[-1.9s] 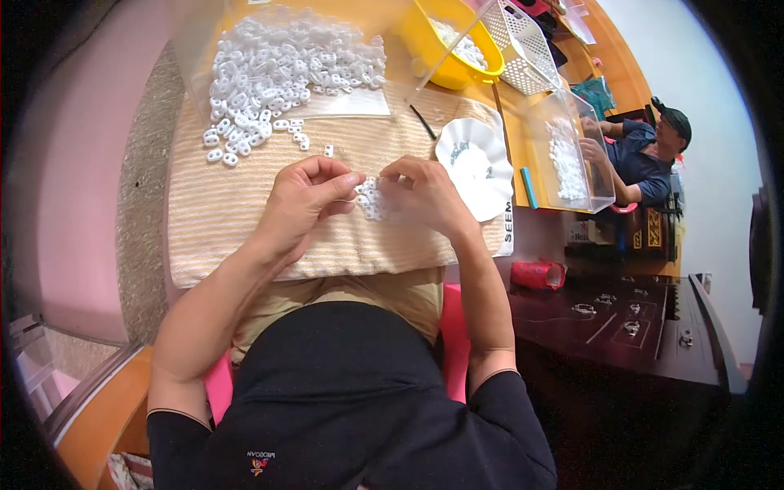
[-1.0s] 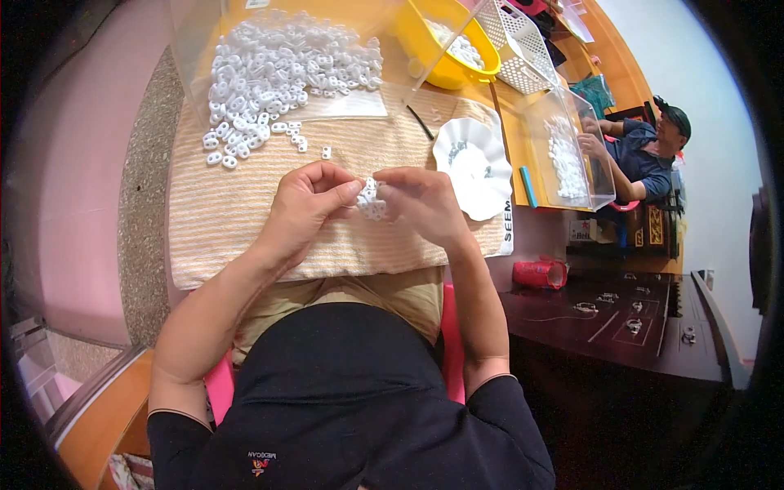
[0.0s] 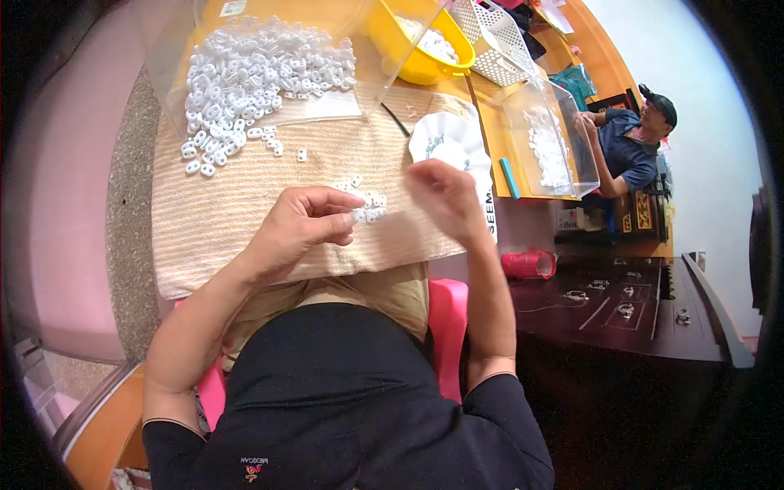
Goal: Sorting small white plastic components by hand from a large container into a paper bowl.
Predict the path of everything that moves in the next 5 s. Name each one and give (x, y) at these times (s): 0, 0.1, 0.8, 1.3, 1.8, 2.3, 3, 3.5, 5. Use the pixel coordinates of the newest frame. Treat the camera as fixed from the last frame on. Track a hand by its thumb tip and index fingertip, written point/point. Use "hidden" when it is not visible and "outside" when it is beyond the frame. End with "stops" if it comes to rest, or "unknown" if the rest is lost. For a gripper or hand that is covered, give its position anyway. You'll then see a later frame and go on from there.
small white plastic two-hole insert: (358, 212) (356, 212) (356, 210) (348, 203) (350, 204) (350, 204) (350, 206) (349, 207) (347, 194)
left hand: (352, 219)/(360, 207) (351, 218)/(361, 206) (348, 209)/(354, 200) (344, 204)/(345, 196) stops
right hand: (411, 184)/(411, 175) (442, 170)/(444, 158) (456, 169)/(451, 166) (399, 188)/(396, 183) (362, 204)/(358, 199) (364, 205)/(359, 199) (362, 205)/(358, 201) (359, 207)/(355, 206) (310, 144)/(309, 138)

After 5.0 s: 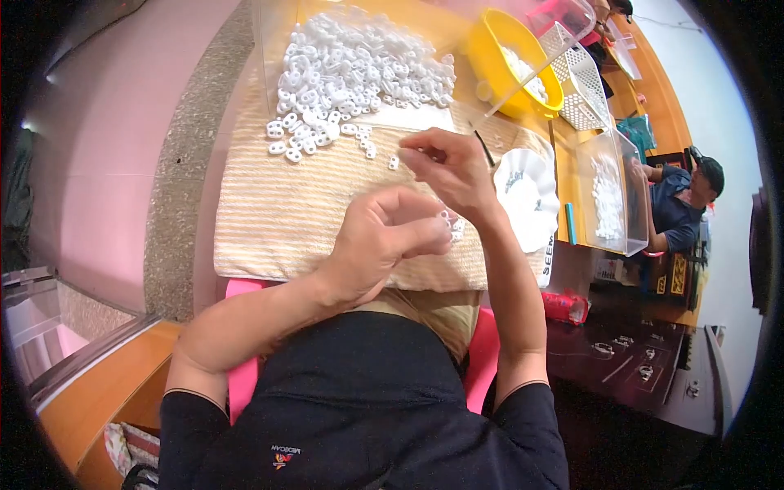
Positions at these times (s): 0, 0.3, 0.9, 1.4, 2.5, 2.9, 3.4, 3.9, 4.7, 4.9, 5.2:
small white plastic two-hole insert: (445, 217) (446, 218) (444, 212) (439, 206) (413, 198) (411, 197) (411, 197) (412, 200) (415, 204) stops
white oval plastic two-hole housing: (349, 129) (349, 129) (353, 134) (365, 137) (443, 182) (439, 183) (432, 191) (429, 195) stops
left hand: (436, 222)/(440, 211) (439, 227)/(445, 215) (438, 220)/(443, 210) (432, 214)/(438, 203) (409, 201)/(410, 193) (407, 202)/(408, 194) (407, 200)/(409, 192) (407, 204)/(408, 197) (410, 209)/(410, 201) (413, 203)/(412, 200) (414, 203)/(413, 198)
right hand: (408, 155)/(407, 148) (364, 133)/(364, 127) (354, 141)/(355, 135) (371, 149)/(369, 136) (442, 196)/(438, 176) (441, 193)/(432, 179) (434, 205)/(424, 183) (432, 211)/(423, 187) (427, 217)/(418, 194) stops

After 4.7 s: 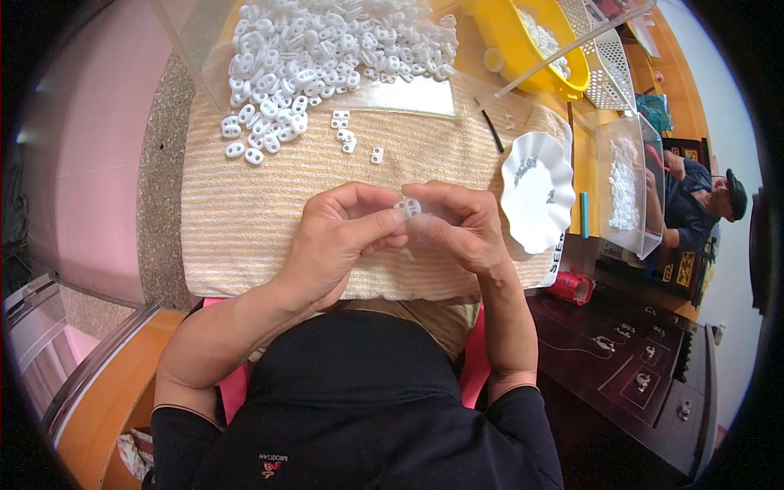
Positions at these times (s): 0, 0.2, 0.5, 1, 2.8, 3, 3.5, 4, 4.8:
left hand: (395, 215)/(396, 203) (398, 211)/(398, 204) (399, 211)/(398, 202) (406, 220)/(399, 216) (404, 208)/(402, 202) (401, 204)/(399, 200) (407, 209)/(405, 205) (414, 215)/(415, 214) (418, 239)/(415, 229)
right hand: (416, 224)/(405, 194) (417, 225)/(405, 194) (421, 224)/(408, 194) (423, 233)/(412, 199) (578, 85)/(582, 75) (473, 188)/(469, 175) (448, 207)/(444, 192) (425, 221)/(423, 215) (436, 239)/(431, 234)

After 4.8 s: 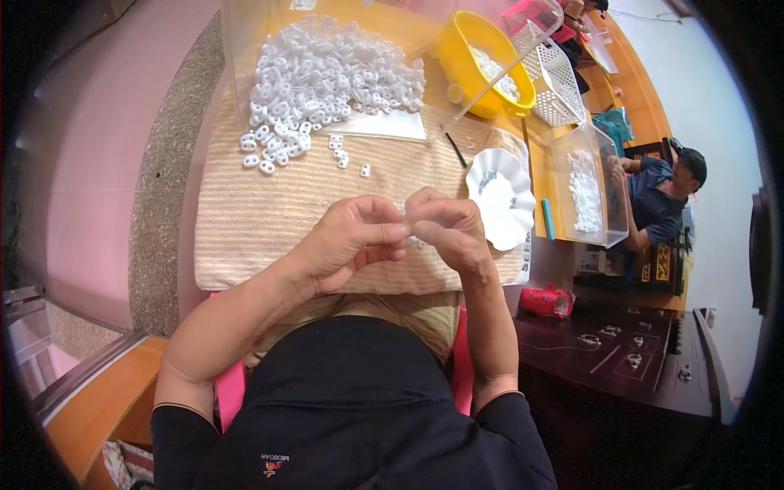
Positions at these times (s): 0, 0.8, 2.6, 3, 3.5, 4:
right hand: (417, 231)/(412, 226) (487, 192)/(488, 184) (493, 201)/(489, 191) (492, 198)/(493, 192) (460, 219)/(466, 206) (417, 236)/(425, 224)

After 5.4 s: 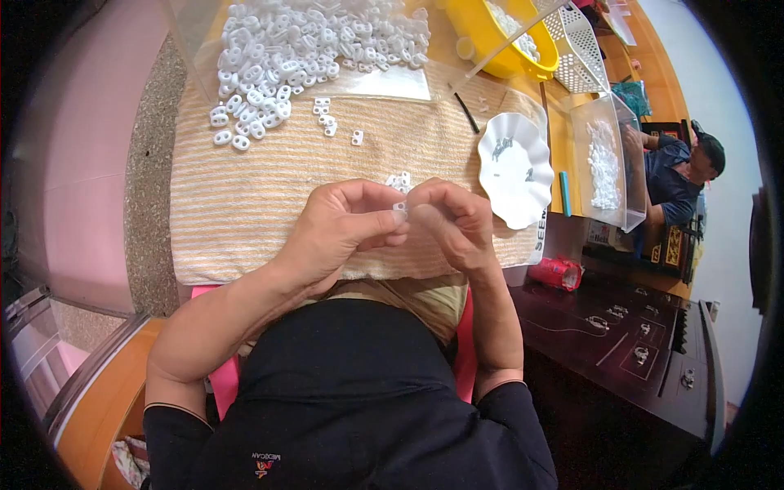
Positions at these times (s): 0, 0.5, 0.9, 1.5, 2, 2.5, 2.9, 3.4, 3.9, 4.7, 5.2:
small white plastic two-hole insert: (399, 208) (399, 210) (398, 211) (397, 203) (397, 197) (386, 183) (388, 185) (386, 183) stops
white oval plastic two-hole housing: hidden hidden hidden hidden hidden hidden (339, 83) (377, 104) (412, 142) (418, 145) (411, 157)
left hand: (397, 214)/(403, 203) (397, 216)/(401, 206) (397, 218)/(402, 207) (393, 209)/(397, 197) (394, 203)/(396, 190) (381, 191)/(385, 173) (385, 193)/(390, 178) (382, 190)/(385, 174) (380, 188)/(381, 177) unknown
right hand: (414, 210)/(411, 207) (411, 206)/(408, 210) (408, 207)/(403, 210) (415, 204)/(406, 201) (420, 164)/(415, 162) (339, 78)/(345, 63) (342, 82)/(355, 70) (378, 112)/(379, 98) (411, 156)/(407, 133) (416, 153)/(409, 139) (414, 168)/(405, 145)

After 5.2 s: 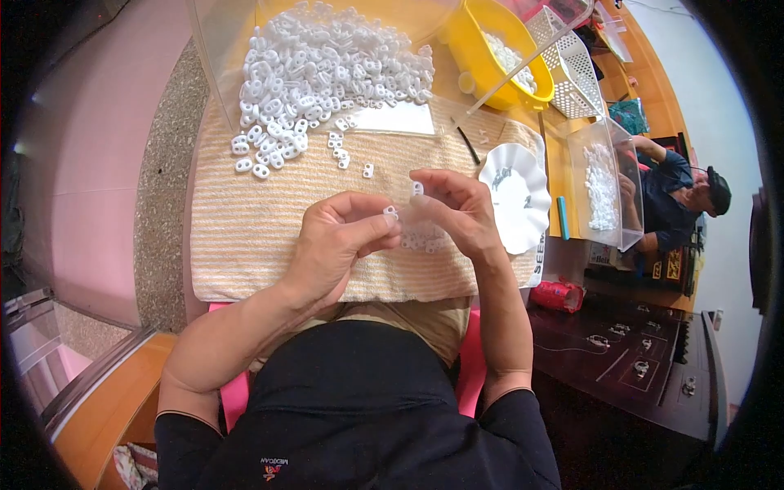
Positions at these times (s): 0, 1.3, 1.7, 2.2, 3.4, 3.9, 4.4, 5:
small white plastic two-hole insert: (391, 213) hidden (394, 217) (394, 219) (396, 221) (396, 221) (401, 223) (403, 226)
white oval plastic two-hole housing: (418, 189) (411, 209) (412, 210) (412, 211) (407, 218) (407, 220) stops
right hand: (420, 199)/(412, 177) (416, 221)/(405, 196) (417, 221)/(406, 197) (415, 224)/(406, 198) (411, 231)/(400, 207) (411, 232)/(400, 208) (412, 237)/(403, 216) (411, 239)/(401, 213)

